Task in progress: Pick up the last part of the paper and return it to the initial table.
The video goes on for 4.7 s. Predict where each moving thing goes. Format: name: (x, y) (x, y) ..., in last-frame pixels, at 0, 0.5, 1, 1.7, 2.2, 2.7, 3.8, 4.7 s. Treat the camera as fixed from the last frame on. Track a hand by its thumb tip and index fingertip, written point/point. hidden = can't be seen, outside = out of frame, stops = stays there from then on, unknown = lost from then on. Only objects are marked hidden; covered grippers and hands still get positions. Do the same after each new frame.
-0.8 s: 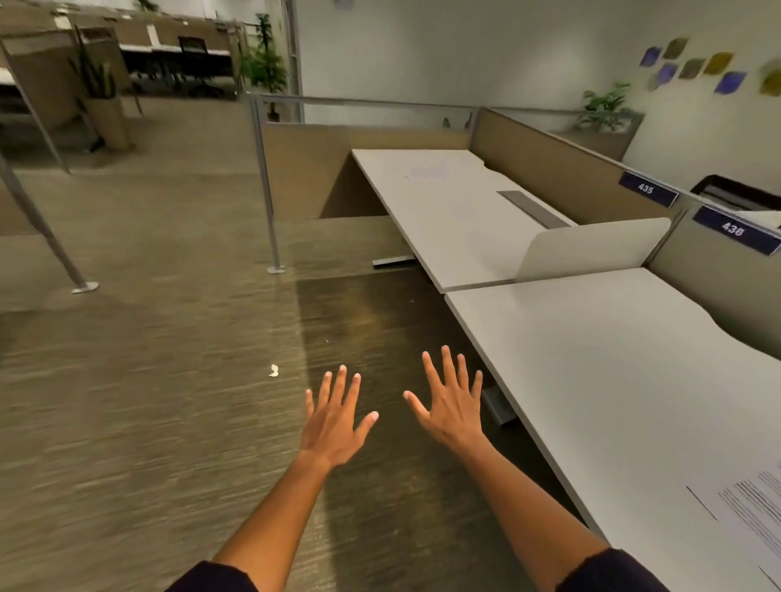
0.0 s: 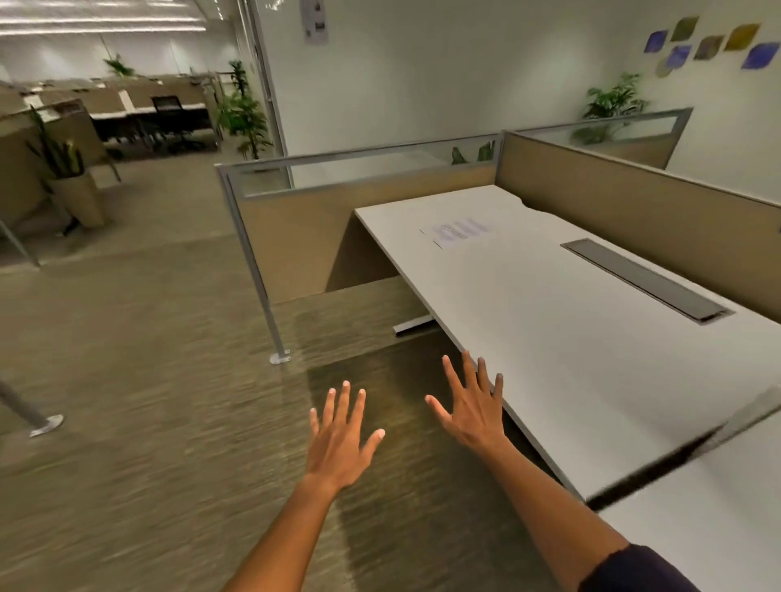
printed sheet of paper: (458, 231) (458, 231) (458, 231) (458, 231) (457, 231) (455, 227) (494, 240) (502, 267)
left hand: (381, 428)/(359, 388) (377, 299)/(365, 278) (381, 244)/(379, 228) (413, 220)/(413, 210) (427, 223)/(435, 214) (428, 226)/(439, 216) (459, 226)/(460, 226) (476, 247)/(481, 244)
right hand: (428, 393)/(449, 354) (399, 283)/(418, 260) (403, 238)/(423, 222) (430, 226)/(452, 221) (441, 223)/(464, 227) (442, 205)/(461, 216) (481, 226)/(487, 230) (497, 260)/(516, 264)

